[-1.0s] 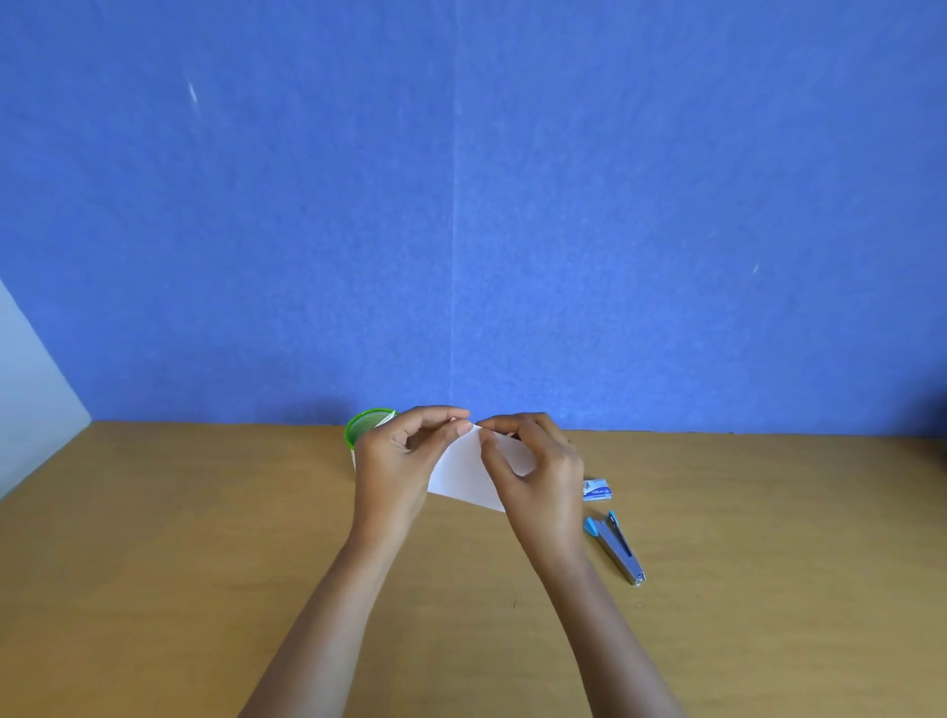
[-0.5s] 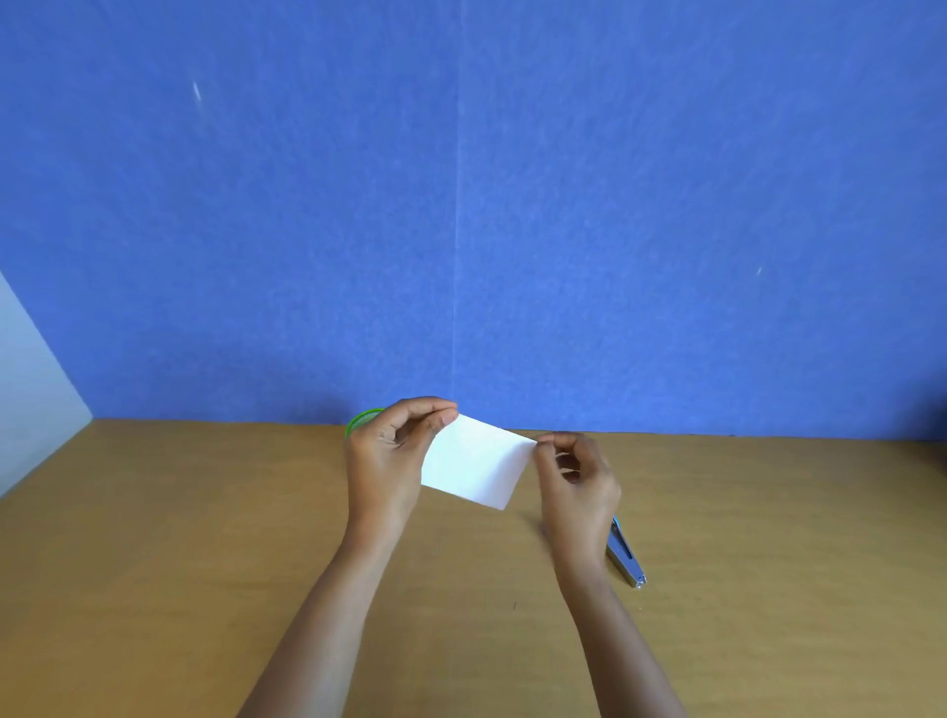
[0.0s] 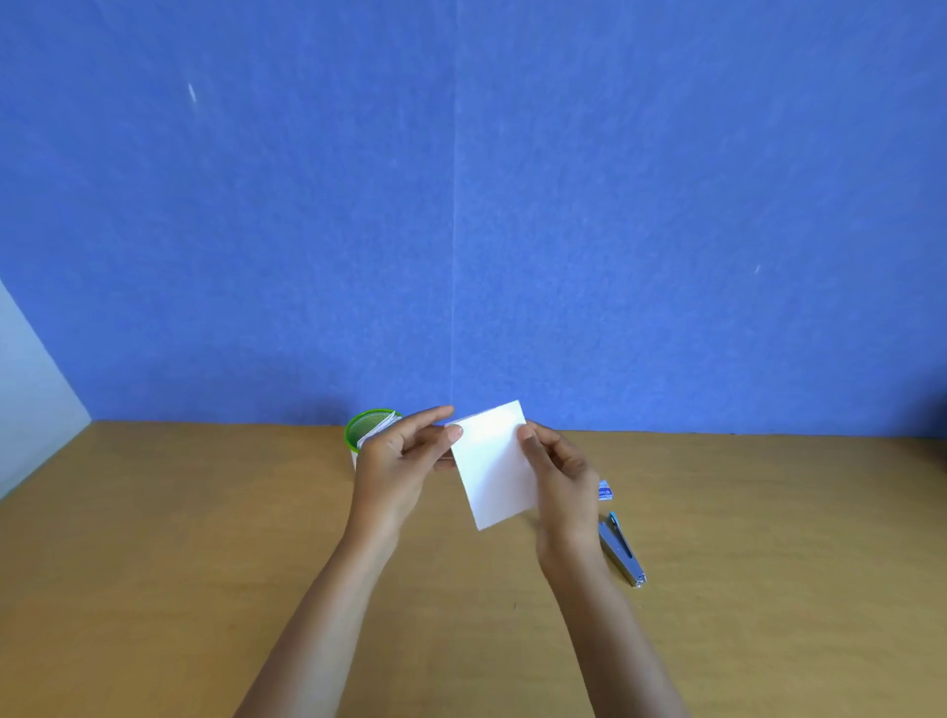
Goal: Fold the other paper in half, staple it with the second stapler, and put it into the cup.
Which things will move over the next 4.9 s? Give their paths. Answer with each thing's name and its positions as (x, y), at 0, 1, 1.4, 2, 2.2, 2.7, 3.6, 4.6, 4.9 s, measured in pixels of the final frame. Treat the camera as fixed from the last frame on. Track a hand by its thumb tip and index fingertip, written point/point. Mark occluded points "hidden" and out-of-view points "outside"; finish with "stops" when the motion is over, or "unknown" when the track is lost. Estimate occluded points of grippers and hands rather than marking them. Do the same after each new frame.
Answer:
folded white paper: (496, 463) (485, 445) (469, 447) (466, 439) (468, 437) (474, 438) (499, 452) (497, 456) (496, 445)
stapler with turquoise tips: (618, 549) (618, 549) (618, 549) (614, 528) (569, 505) (496, 493) (502, 486) (504, 493) (500, 481)
left hand: (454, 429)/(452, 406) (455, 436)/(454, 428) (439, 440)/(438, 436) (436, 427)/(433, 427) (437, 423)/(435, 428) (445, 420)/(444, 427) (469, 432)/(467, 438) (496, 448)/(488, 435) (471, 419)/(485, 423)
right hand: (522, 430)/(512, 431) (510, 458)/(511, 457) (579, 481)/(588, 468) (613, 539)/(621, 519) (561, 501)/(561, 490) (488, 487)/(478, 482) (494, 459)/(481, 450) (490, 460)/(514, 501) (498, 446)/(474, 449)

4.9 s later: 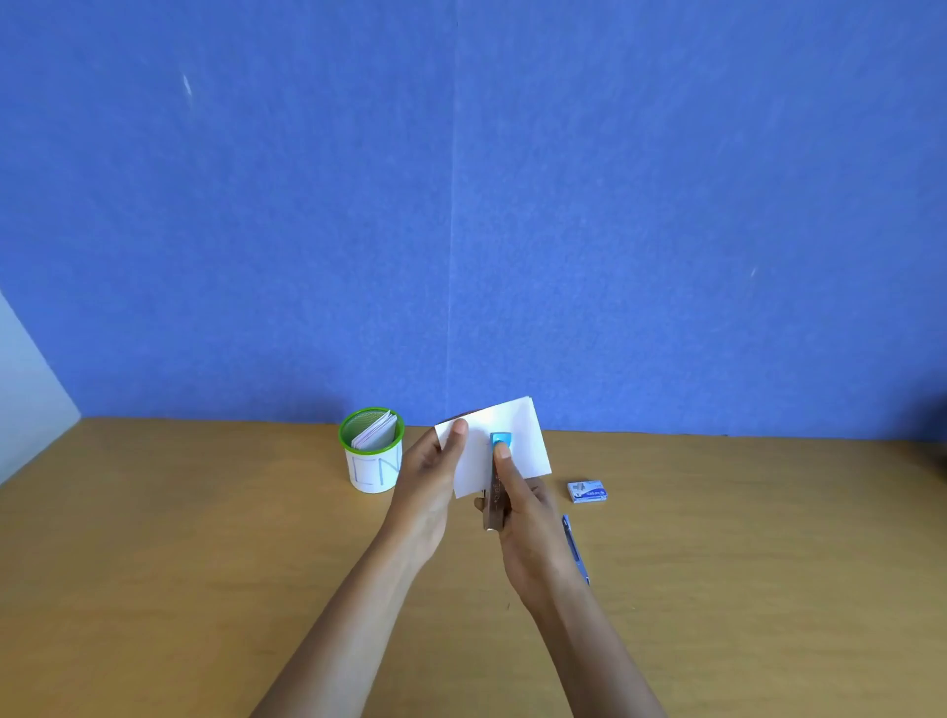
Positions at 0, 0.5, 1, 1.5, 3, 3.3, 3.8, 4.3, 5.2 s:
folded white paper: (491, 446) (466, 441) (470, 452) (482, 438) (398, 420) (357, 391) (367, 408) (373, 408) (383, 422)
stapler with turquoise tips: (496, 483) (562, 469) (531, 476) (559, 454) (605, 536) stops
left hand: (467, 419)/(481, 423) (436, 412)/(438, 445) (431, 415)/(445, 420) (457, 435)/(461, 436) (377, 417)/(383, 416) (337, 384)/(336, 386) (348, 403)/(348, 401) (345, 410)/(352, 412) (381, 456)/(363, 436)
right hand: (494, 447)/(470, 450) (516, 454)/(539, 445) (520, 467)/(501, 449) (518, 436)/(517, 432) (596, 544)/(614, 527) stops

